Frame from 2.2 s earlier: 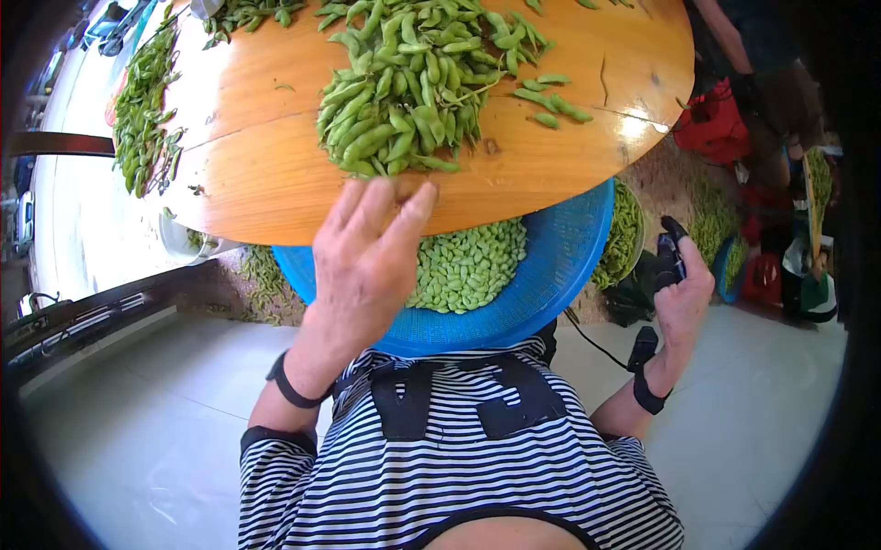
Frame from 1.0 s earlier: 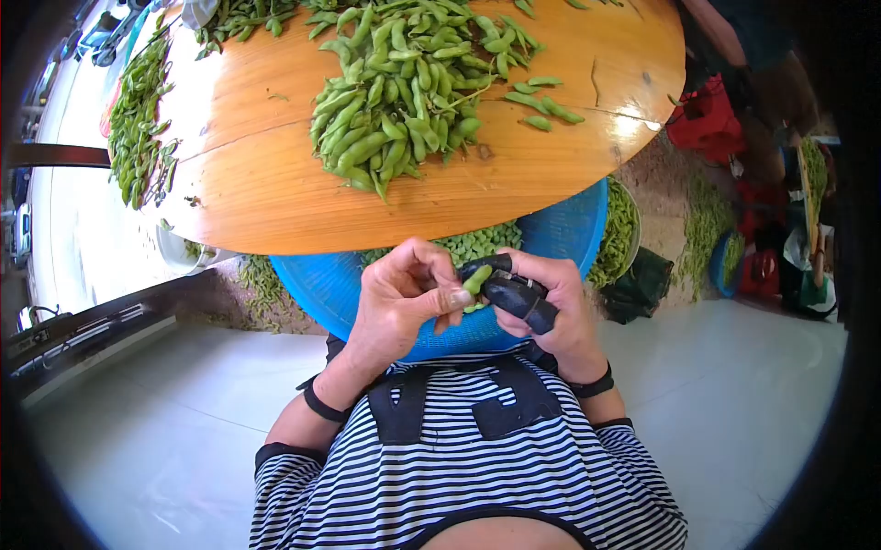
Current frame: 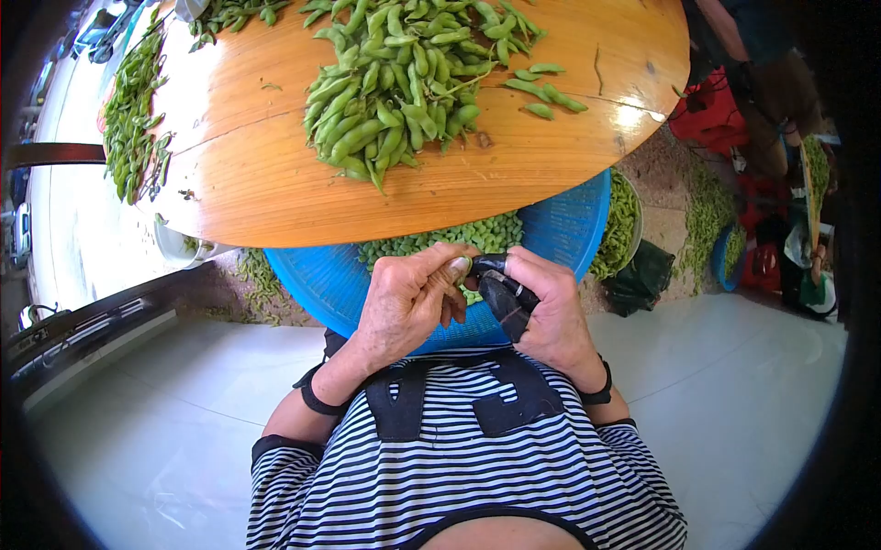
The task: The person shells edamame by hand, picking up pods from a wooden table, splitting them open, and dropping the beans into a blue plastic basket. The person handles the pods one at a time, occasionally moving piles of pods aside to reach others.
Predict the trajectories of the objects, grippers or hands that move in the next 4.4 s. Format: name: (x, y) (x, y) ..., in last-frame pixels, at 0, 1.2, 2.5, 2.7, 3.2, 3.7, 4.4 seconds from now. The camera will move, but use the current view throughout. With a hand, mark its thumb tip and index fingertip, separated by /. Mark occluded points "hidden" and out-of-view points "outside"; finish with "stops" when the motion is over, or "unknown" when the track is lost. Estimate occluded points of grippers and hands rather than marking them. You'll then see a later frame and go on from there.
green edamame pod: hidden hidden (392, 207) (463, 245) (469, 256) (472, 264) (455, 257)
left hand: (462, 260)/(476, 250) (461, 288)/(473, 243) (379, 222)/(366, 211) (453, 266)/(444, 255) (456, 266)/(452, 253) (479, 277)/(465, 270) (452, 253)/(463, 254)
right hand: (491, 298)/(497, 284) (469, 287)/(477, 241) (525, 260)/(516, 233) (482, 275)/(469, 240) (488, 278)/(480, 256) (488, 284)/(475, 255) (475, 285)/(477, 253)

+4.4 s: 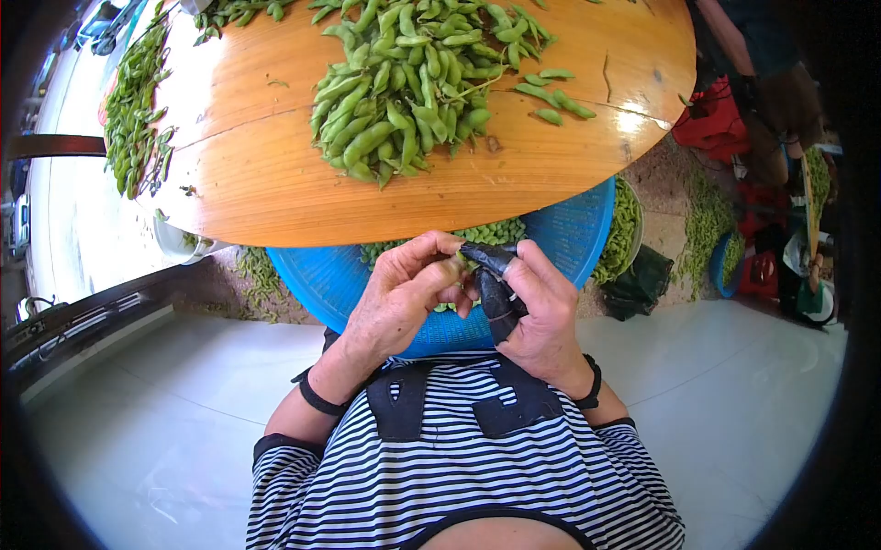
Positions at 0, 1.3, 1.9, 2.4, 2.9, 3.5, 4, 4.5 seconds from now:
green edamame pod: hidden (351, 159) (486, 241) (492, 254) (490, 271) (481, 246) (521, 280) (506, 291)
left hand: (459, 258)/(469, 259) (344, 163)/(339, 139) (468, 269)/(459, 259) (471, 274)/(463, 264) (476, 281)/(471, 283) (463, 260)/(469, 248) (500, 288)/(510, 286) (506, 310)/(501, 294)
right hand: (481, 289)/(484, 259) (620, 238)/(623, 208) (509, 271)/(488, 253) (510, 294)/(501, 279) (510, 305)/(494, 280) (623, 267)/(625, 256) (556, 283)/(549, 242) (516, 298)/(516, 249)

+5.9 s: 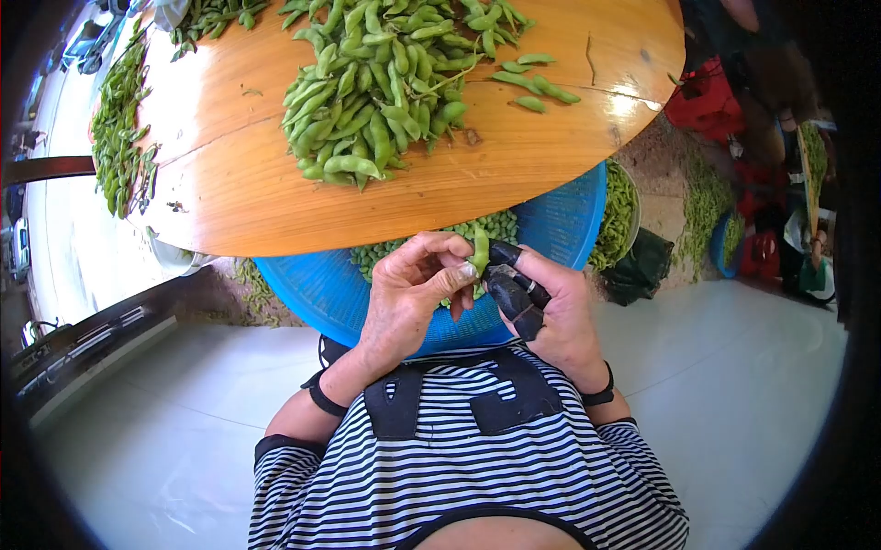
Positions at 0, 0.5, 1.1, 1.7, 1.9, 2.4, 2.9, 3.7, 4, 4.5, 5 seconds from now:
green edamame pod: (479, 254) (480, 251) (477, 268) (470, 259) (482, 283) (478, 283) (474, 284) (468, 297) (476, 278) (482, 273) (488, 269)
left hand: (471, 270)/(471, 253) (465, 271)/(462, 249) (483, 284)/(482, 249) (466, 273)/(475, 262) (482, 294)/(479, 294) (473, 289)/(470, 294) (469, 269)/(474, 293) (467, 273)/(470, 299) (476, 277)/(480, 290) (471, 281)/(486, 270) (486, 278)/(497, 279)
right hand: (496, 289)/(485, 250) (495, 301)/(485, 295) (496, 297)/(497, 287) (513, 277)/(512, 267) (495, 278)/(494, 248) (487, 284)/(479, 237) (488, 270)/(477, 257) (495, 275)/(474, 255) (494, 283)/(490, 249) (482, 282)/(482, 251) (507, 264)/(508, 242)

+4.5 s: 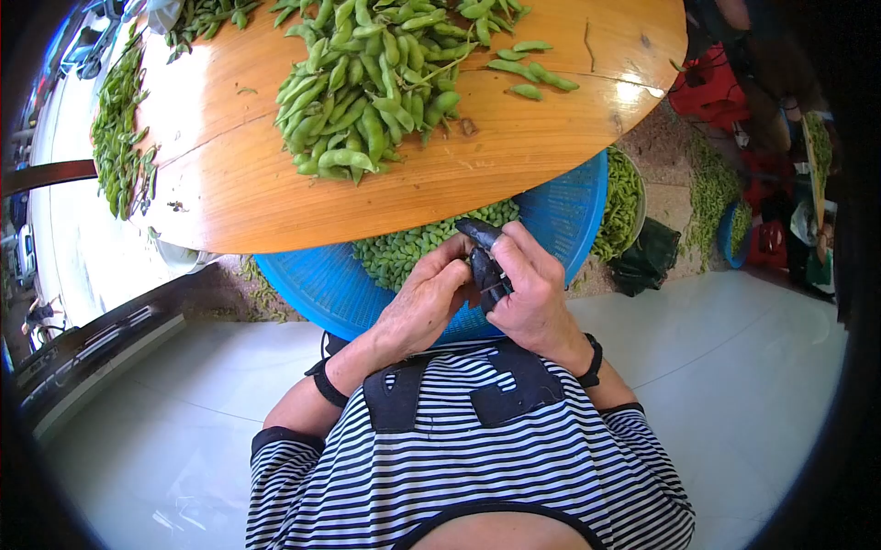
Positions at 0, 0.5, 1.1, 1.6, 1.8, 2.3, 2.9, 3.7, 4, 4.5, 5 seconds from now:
green edamame pod: (483, 265) (489, 261) (505, 255) (629, 224) hidden hidden hidden hidden hidden hidden hidden
green edamame pod: (347, 158) (347, 158) (347, 158) (347, 158) (347, 158) (439, 225) (474, 241) (480, 271) (476, 266) (459, 245) (449, 243)
left hand: (471, 273)/(486, 261) (486, 270)/(497, 271) (478, 270)/(498, 257) (452, 257)/(476, 248) (371, 218)/(372, 187) (435, 242)/(436, 218) (466, 254)/(465, 254) (465, 283)/(463, 289) (485, 273)/(481, 272) (461, 255)/(475, 245) (443, 244)/(469, 223)
right hand: (482, 274)/(481, 243) (508, 255)/(509, 233) (534, 237)/(524, 208) (673, 222)/(665, 205) (684, 223)/(693, 198) (553, 251)/(545, 201) (497, 283)/(488, 268) (501, 298)/(486, 276) (487, 294)/(485, 278) (480, 283)/(488, 263) (470, 276)/(475, 253)

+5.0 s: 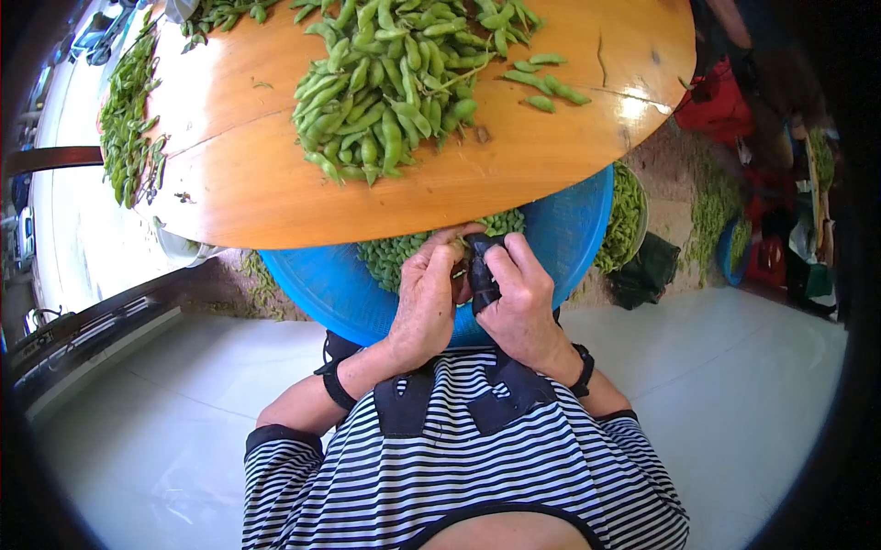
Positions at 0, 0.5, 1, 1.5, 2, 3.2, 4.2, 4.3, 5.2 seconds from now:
green edamame pod: (458, 249) (462, 246) (473, 248) (481, 246) (486, 241) hidden hidden hidden hidden
green edamame pod: (324, 166) (324, 166) (324, 166) (324, 166) (324, 166) (327, 163) (476, 261) (477, 267) (463, 253)
left hand: (453, 250)/(480, 230) (461, 251)/(475, 236) (465, 248)/(479, 257) (471, 253)/(469, 275) (469, 254)/(477, 277) (300, 182)/(312, 150) (464, 274)/(462, 263) (469, 282)/(469, 276) (459, 260)/(453, 263)
right hand: (477, 283)/(485, 260) (480, 278)/(486, 262) (501, 260)/(491, 258) (493, 263)/(496, 235) (505, 260)/(495, 240) (659, 248)/(663, 213) (497, 286)/(484, 252) (500, 287)/(485, 255) (491, 275)/(481, 256)

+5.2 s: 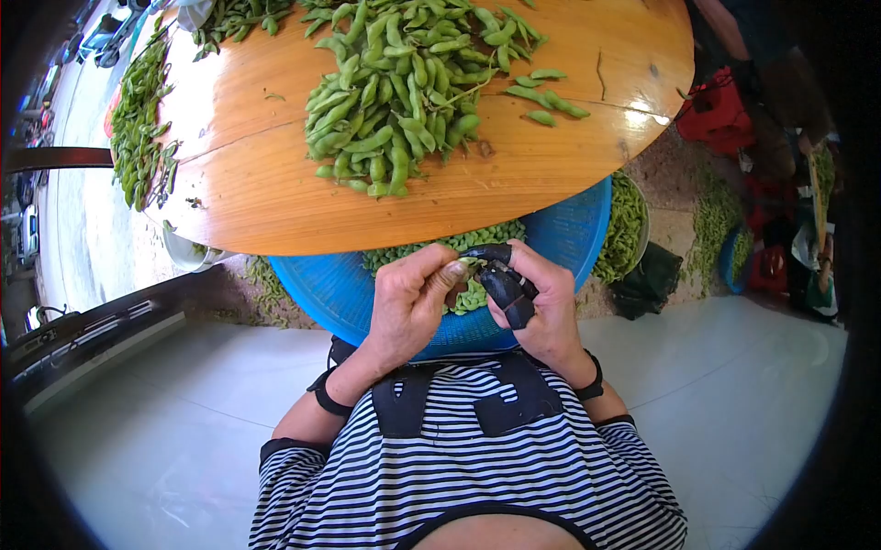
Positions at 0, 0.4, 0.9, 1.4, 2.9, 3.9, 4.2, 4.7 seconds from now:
green edamame pod: hidden hidden hidden hidden (479, 253) (469, 285) (469, 281) (587, 221)
left hand: (462, 268)/(456, 271) (467, 266)/(475, 276) (460, 280)/(479, 270) (340, 198)/(346, 171) (469, 249)/(461, 249) (479, 286)/(459, 268) (465, 288)/(461, 277) (439, 295)/(456, 276)
right hand: (492, 282)/(483, 264) (488, 294)/(496, 271) (503, 285)/(505, 269) (659, 258)/(663, 228) (498, 291)/(484, 244) (492, 304)/(498, 290) (488, 303)/(495, 282) (595, 255)/(608, 252)

